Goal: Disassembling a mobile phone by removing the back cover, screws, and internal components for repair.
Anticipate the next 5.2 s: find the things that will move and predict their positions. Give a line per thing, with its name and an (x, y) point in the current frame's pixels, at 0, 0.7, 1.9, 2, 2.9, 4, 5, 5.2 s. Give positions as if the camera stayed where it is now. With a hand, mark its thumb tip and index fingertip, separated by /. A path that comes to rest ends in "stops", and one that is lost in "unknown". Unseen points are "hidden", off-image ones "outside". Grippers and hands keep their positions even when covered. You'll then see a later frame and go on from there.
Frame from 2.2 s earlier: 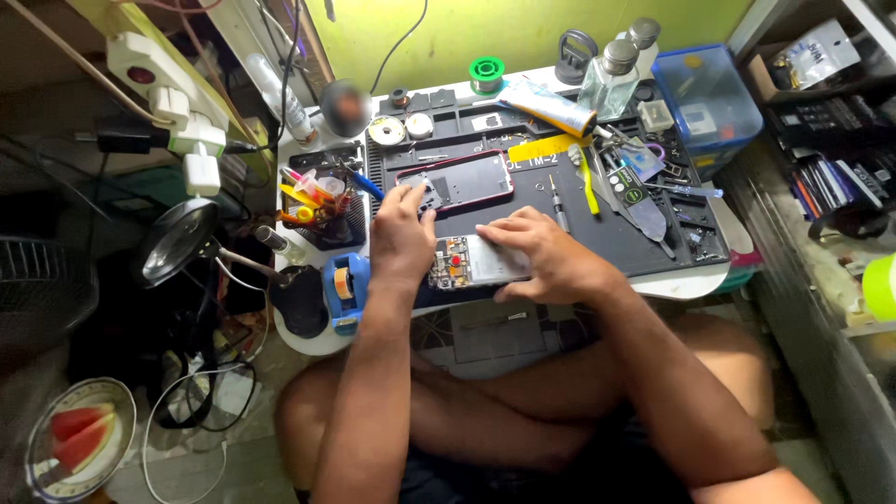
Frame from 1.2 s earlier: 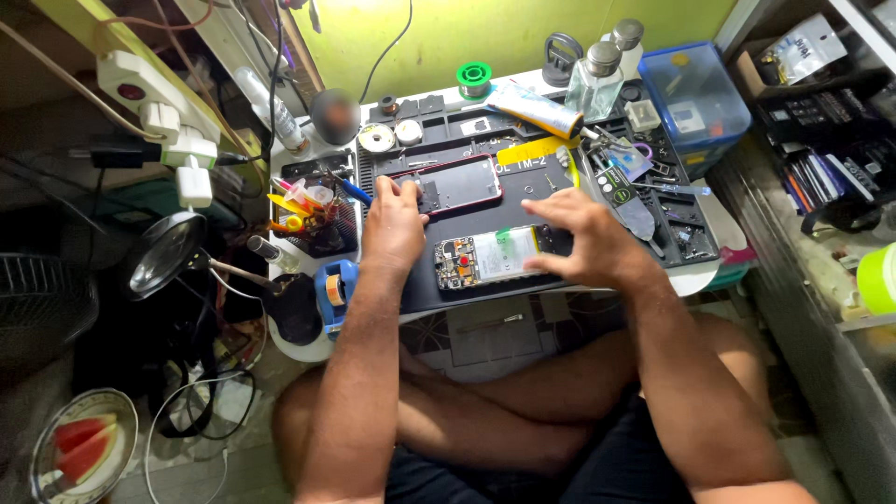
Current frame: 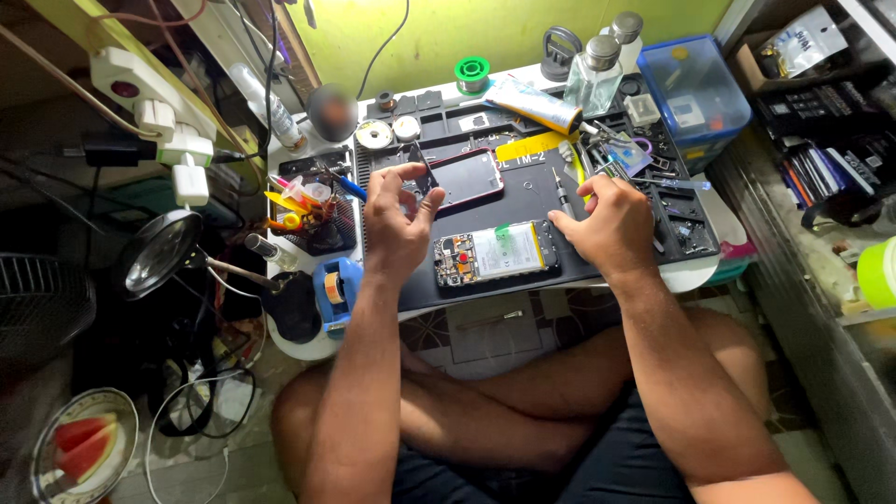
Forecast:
opened phone body with battery: (496, 252) (496, 252) (496, 252) (496, 252) (496, 252) (500, 258) (473, 269) (484, 299)
black plastic motherboard cover: (421, 172) (422, 177) (433, 187) (439, 191) (459, 214) (476, 174) stops
left hand: (440, 187)/(422, 170) (430, 190)/(425, 171) (408, 193)/(426, 180) (407, 193)/(430, 184) (453, 222)/(451, 202) (474, 305)/(449, 241) (458, 231)/(456, 223) (484, 264)/(477, 254)
right hand: (558, 215)/(583, 196) (562, 207)/(586, 193) (551, 197)/(572, 185) (535, 197)/(542, 187) (490, 211)/(487, 209) (542, 223)/(543, 221) (511, 224)/(509, 226) (524, 222)/(524, 217)

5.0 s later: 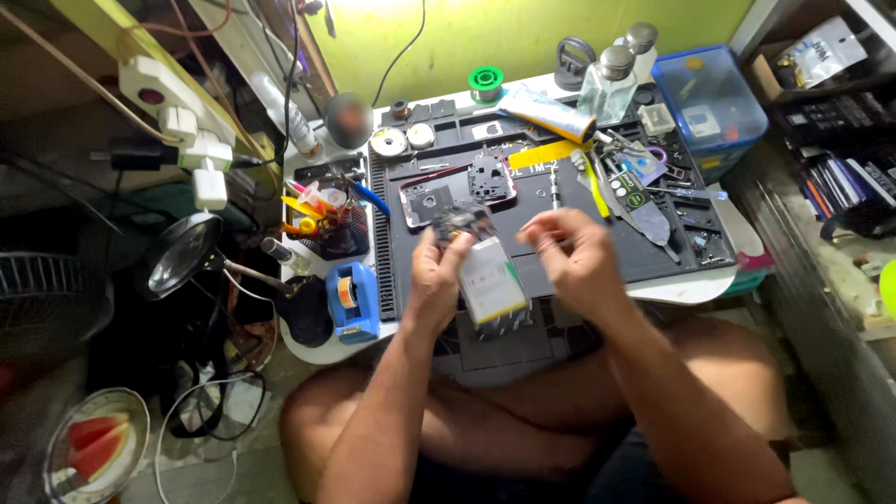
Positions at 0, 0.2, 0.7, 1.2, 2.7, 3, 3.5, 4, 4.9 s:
opened phone body with battery: (484, 273) (494, 303) (495, 307) (498, 312) (499, 311) (501, 313) stops
left hand: (470, 234)/(468, 226) (496, 268)/(488, 257) (507, 279)/(515, 244) (504, 273)/(514, 249) (502, 264)/(510, 258) (497, 262)/(499, 248) stops
right hand: (524, 229)/(522, 230) (538, 227)/(537, 222) (519, 238)/(519, 235) (509, 249)/(509, 241) (508, 253)/(505, 242) (509, 255)/(504, 245) (502, 261)/(508, 241) stops

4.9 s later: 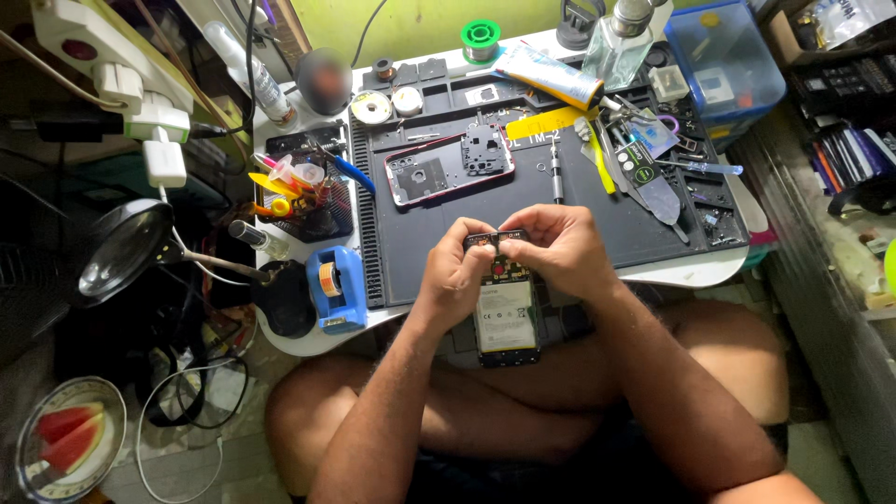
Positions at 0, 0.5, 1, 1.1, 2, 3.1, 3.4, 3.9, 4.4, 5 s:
opened phone body with battery: (504, 298) (498, 301) (502, 300) (503, 300) (502, 302) (502, 306) (498, 307) (497, 285) (504, 262) (492, 262)
left hand: (490, 247)/(495, 237) (485, 249)/(493, 237) (485, 249)/(496, 237) (486, 250)/(498, 237) (492, 253)/(499, 244) (490, 253)/(492, 235) (493, 257)/(491, 241) (462, 232)/(459, 213) (477, 263)/(482, 212) (466, 255)/(469, 194)
right hand: (501, 247)/(502, 228) (500, 248)/(500, 224) (496, 246)/(501, 228) (495, 247)/(502, 228) (494, 250)/(500, 233) (497, 248)/(500, 231) (494, 254)/(496, 237) (506, 255)/(505, 210) (512, 227)/(512, 209) (514, 237)/(514, 216)

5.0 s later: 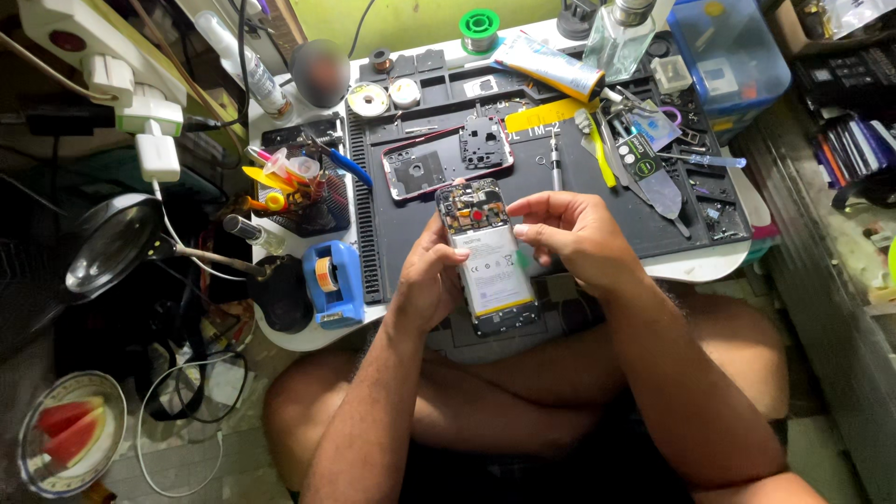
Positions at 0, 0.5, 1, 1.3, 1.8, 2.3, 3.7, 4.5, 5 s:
opened phone body with battery: (490, 258) (492, 264) (492, 273) (492, 270) (493, 268) (496, 273) (500, 269) (503, 274) (506, 273)
left hand: (464, 251)/(467, 189) (471, 259)/(471, 190) (477, 269)/(480, 189) (471, 264)/(477, 187) (477, 265)/(483, 193) (478, 264)/(477, 192) (489, 264)/(475, 190) (499, 271)/(485, 192) (502, 277)/(493, 193)
right hand: (513, 232)/(512, 212) (506, 241)/(502, 225) (507, 250)/(506, 239) (519, 253)/(518, 239) (527, 234)/(524, 218) (519, 239)/(516, 201) (523, 240)/(520, 203) (506, 220)/(523, 204) (511, 215)/(524, 208)

